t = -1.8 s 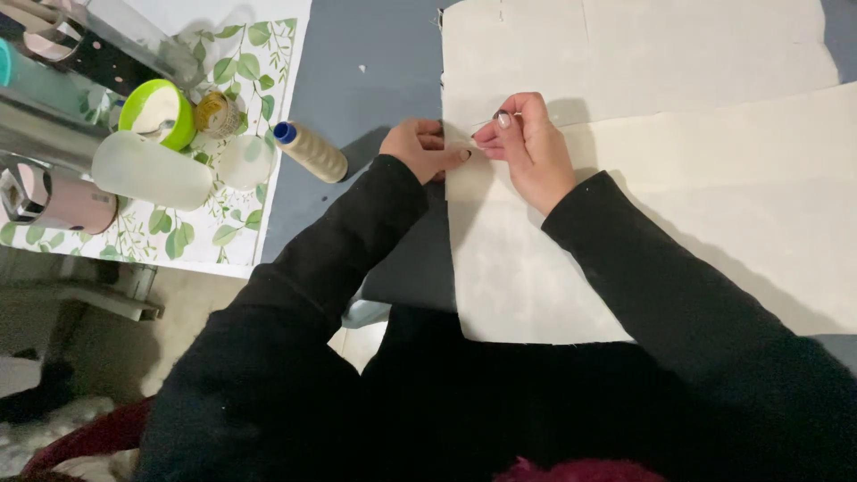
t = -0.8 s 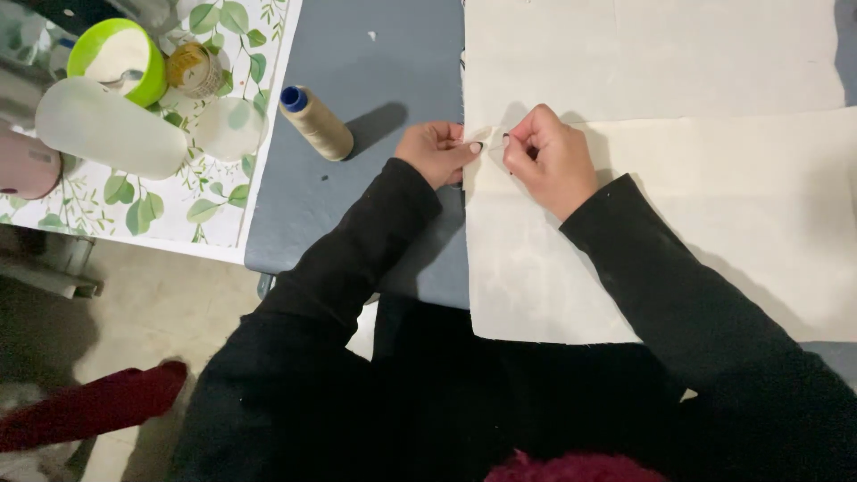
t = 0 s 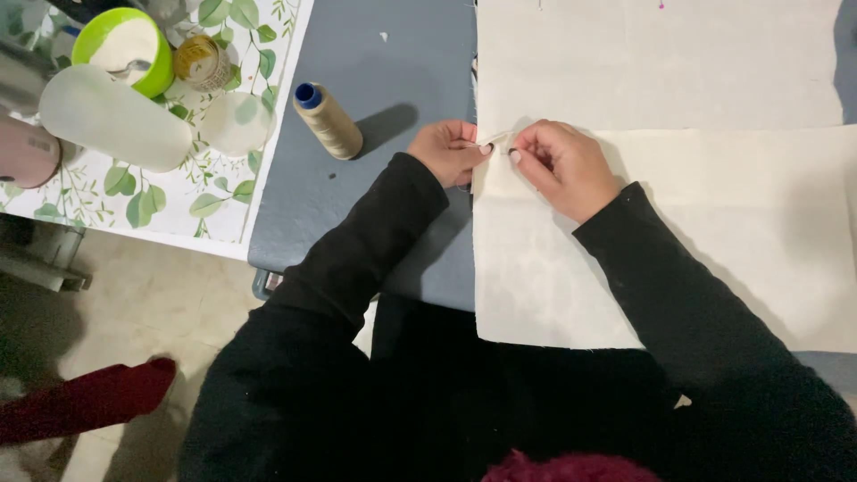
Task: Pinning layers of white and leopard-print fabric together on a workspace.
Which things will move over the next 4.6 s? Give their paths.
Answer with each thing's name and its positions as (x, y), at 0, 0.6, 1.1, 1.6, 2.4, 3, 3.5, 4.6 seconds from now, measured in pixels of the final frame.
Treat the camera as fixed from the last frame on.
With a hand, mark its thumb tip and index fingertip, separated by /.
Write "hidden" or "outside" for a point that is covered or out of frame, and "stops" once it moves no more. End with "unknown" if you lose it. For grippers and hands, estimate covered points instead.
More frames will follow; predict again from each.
layered white and leopard-print fabric: (674, 149) (676, 151) (669, 154) (670, 157) (670, 158) (685, 176) (649, 177) (636, 183)
blue-headed pin: (506, 149) (510, 154) (508, 155) (506, 151) (488, 172) stops
left hand: (488, 147)/(489, 143) (486, 149)/(496, 139) (486, 150)/(495, 141) (483, 149)/(495, 134) (479, 145)/(476, 134) (484, 317)/(469, 293) (491, 320)/(464, 307) (485, 327)/(461, 310)
right hand: (517, 158)/(524, 153) (517, 157)/(523, 155) (514, 157)/(520, 154) (513, 157)/(506, 144) (519, 150)/(511, 134) (533, 189)/(522, 177) unknown

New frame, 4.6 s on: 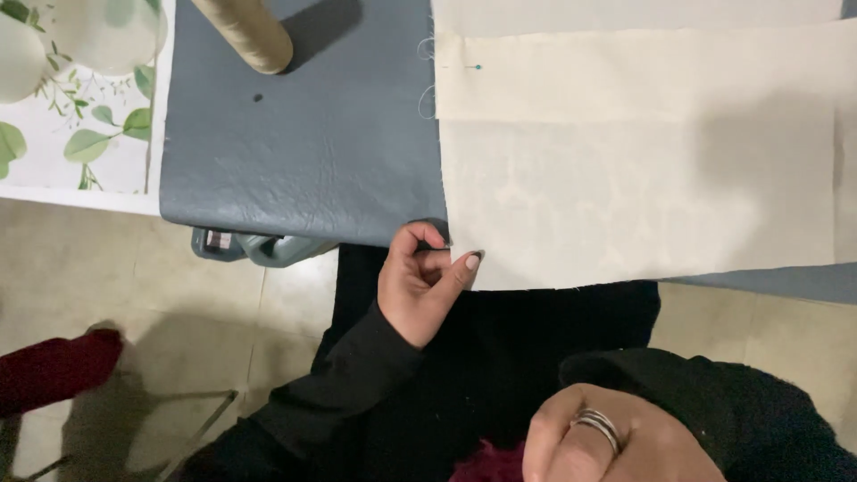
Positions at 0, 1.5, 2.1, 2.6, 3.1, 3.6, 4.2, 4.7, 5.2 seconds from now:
layered white and leopard-print fabric: (663, 67) (651, 66) (649, 68) (653, 66) (641, 63) (646, 55) (652, 65) (606, 54) (759, 29)
gold-headed pin: hidden (503, 213) (502, 218) (505, 219) (495, 217) (501, 110) stops
left hand: (471, 263)/(442, 246) (484, 232)/(447, 207) (483, 236)/(448, 209) (478, 236)/(448, 212) (472, 231)/(445, 210) (465, 247)/(431, 221) (461, 235)/(427, 203) (406, 158)/(366, 129) (734, 164)/(800, 99)
right hand: (601, 395)/(613, 428) (526, 216)/(535, 207) (517, 226)/(521, 214) (522, 222)/(525, 216) (511, 220)/(510, 210) (511, 222)/(505, 186) (838, 221)/outside outside outside

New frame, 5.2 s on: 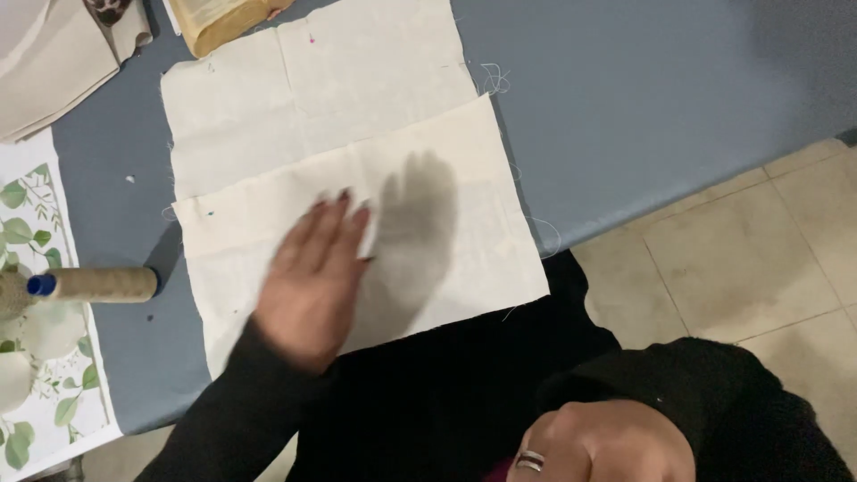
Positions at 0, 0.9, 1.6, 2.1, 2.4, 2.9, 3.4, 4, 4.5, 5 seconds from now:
pink-headed pin: hidden hidden (589, 179) (608, 170) (596, 172) (585, 179) (583, 176) (582, 177) (580, 180) (592, 188)
left hand: (365, 262)/(360, 210) (546, 221)/(518, 148) (525, 290)/(538, 242) (534, 301)/(541, 242) (531, 291)/(549, 239) (539, 295)/(549, 238) (538, 293)/(550, 236) (535, 293)/(551, 239) (494, 255)/(501, 210) (461, 234)/(478, 205)
right hand: outside (645, 428)/(634, 428) (584, 184)/(596, 175) (609, 172)/(622, 173) (604, 172)/(615, 162) (602, 170)/(610, 165) (598, 168)/(607, 163) (599, 169)/(608, 164) (606, 167)/(611, 163) (615, 179)/(620, 168)

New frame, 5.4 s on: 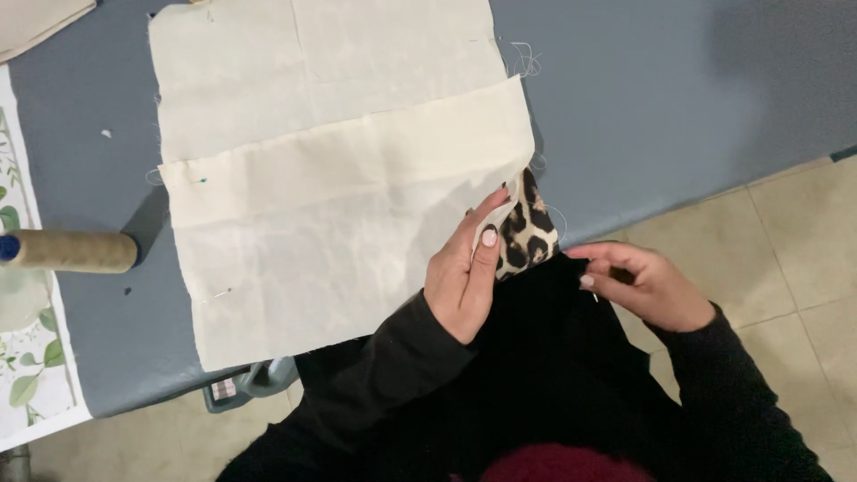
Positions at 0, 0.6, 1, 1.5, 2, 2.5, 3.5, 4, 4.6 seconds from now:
layered white and leopard-print fabric: (345, 150) (345, 145) (347, 140) (340, 161) (340, 161) (340, 157) (350, 156) (392, 165) (361, 161)
pink-headed pin: (593, 292) (573, 296) (579, 294) (559, 223) (518, 197) (518, 182) hidden hidden hidden
left hand: (486, 231)/(499, 193) (496, 232)/(504, 190) (537, 291)/(536, 215) (528, 275)/(535, 226) (526, 269)/(529, 227) (502, 261)/(516, 216) (495, 312)/(509, 276) (307, 382)/(327, 375) (270, 348)/(282, 358)
right hand: (593, 277)/(577, 254) (567, 277)/(558, 274) (576, 273)/(566, 270) (576, 218)/(570, 208) (531, 186)/(534, 180) (530, 176)/(533, 170) outside outside (275, 6)/outside

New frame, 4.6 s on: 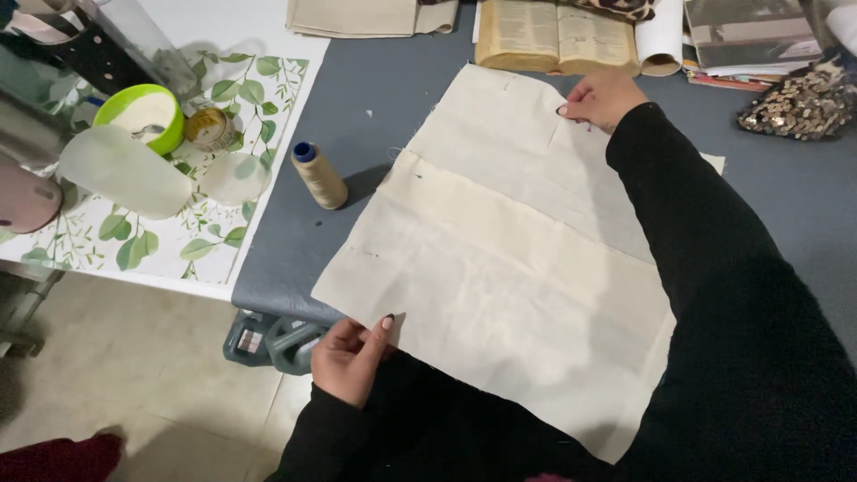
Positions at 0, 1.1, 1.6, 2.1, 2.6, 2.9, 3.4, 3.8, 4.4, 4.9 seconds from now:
layered white and leopard-print fabric: (529, 241) (524, 234) (518, 221) (518, 221) (518, 221) (518, 221) (493, 203) (514, 205) (517, 217) (511, 217)
pink-headed pin: hidden hidden (422, 333) (347, 308) (345, 306) (342, 307) (350, 339) (345, 346) (361, 324) (345, 329)
left hand: (386, 324)/(382, 339) (401, 371)/(429, 315) (365, 366)/(394, 342) (290, 354)/(303, 333) (305, 365)/(315, 344) (305, 359)/(321, 342) (292, 343)/(290, 326) (298, 287)/(343, 326) (358, 341)/(370, 310) (354, 339)/(365, 315)
right hand: (561, 114)/(573, 112) (651, 281)/(653, 277) (442, 324)/(443, 320) (368, 293)/(371, 294) (362, 298)/(371, 298) (357, 306)/(367, 305) (363, 347)/(363, 337) (360, 351)/(357, 340) (378, 319)/(377, 312) (362, 326)/(362, 321)

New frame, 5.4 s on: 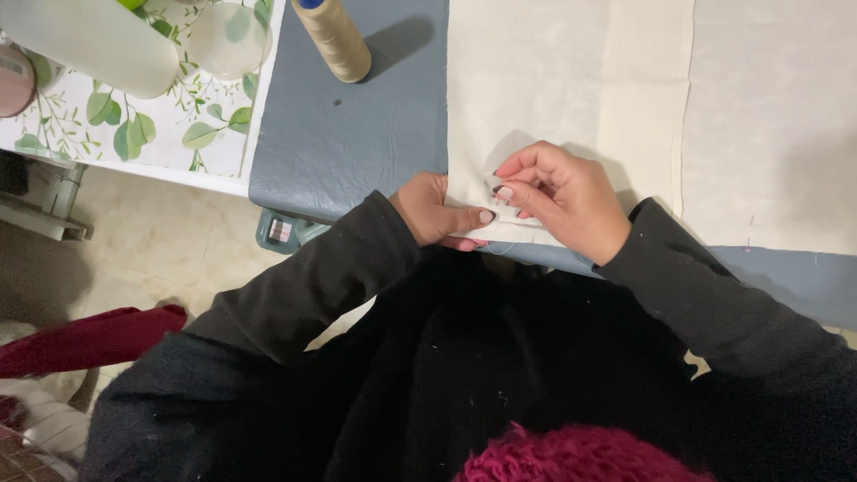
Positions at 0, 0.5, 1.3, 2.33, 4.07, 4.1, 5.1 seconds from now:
layered white and leopard-print fabric: (663, 60) (665, 58) (683, 72) (696, 76) (696, 76) (696, 76) (689, 111)
pink-headed pin: (491, 194) (491, 193) (522, 197) stops
left hand: (489, 218)/(492, 211) (485, 214)/(492, 210) (489, 199)/(496, 187) (633, 319)/(652, 237) (613, 254)/(634, 224) stops
right hand: (508, 190)/(504, 178) (503, 194)/(497, 184) (599, 273)/(610, 203) (663, 308)/(672, 269) unknown

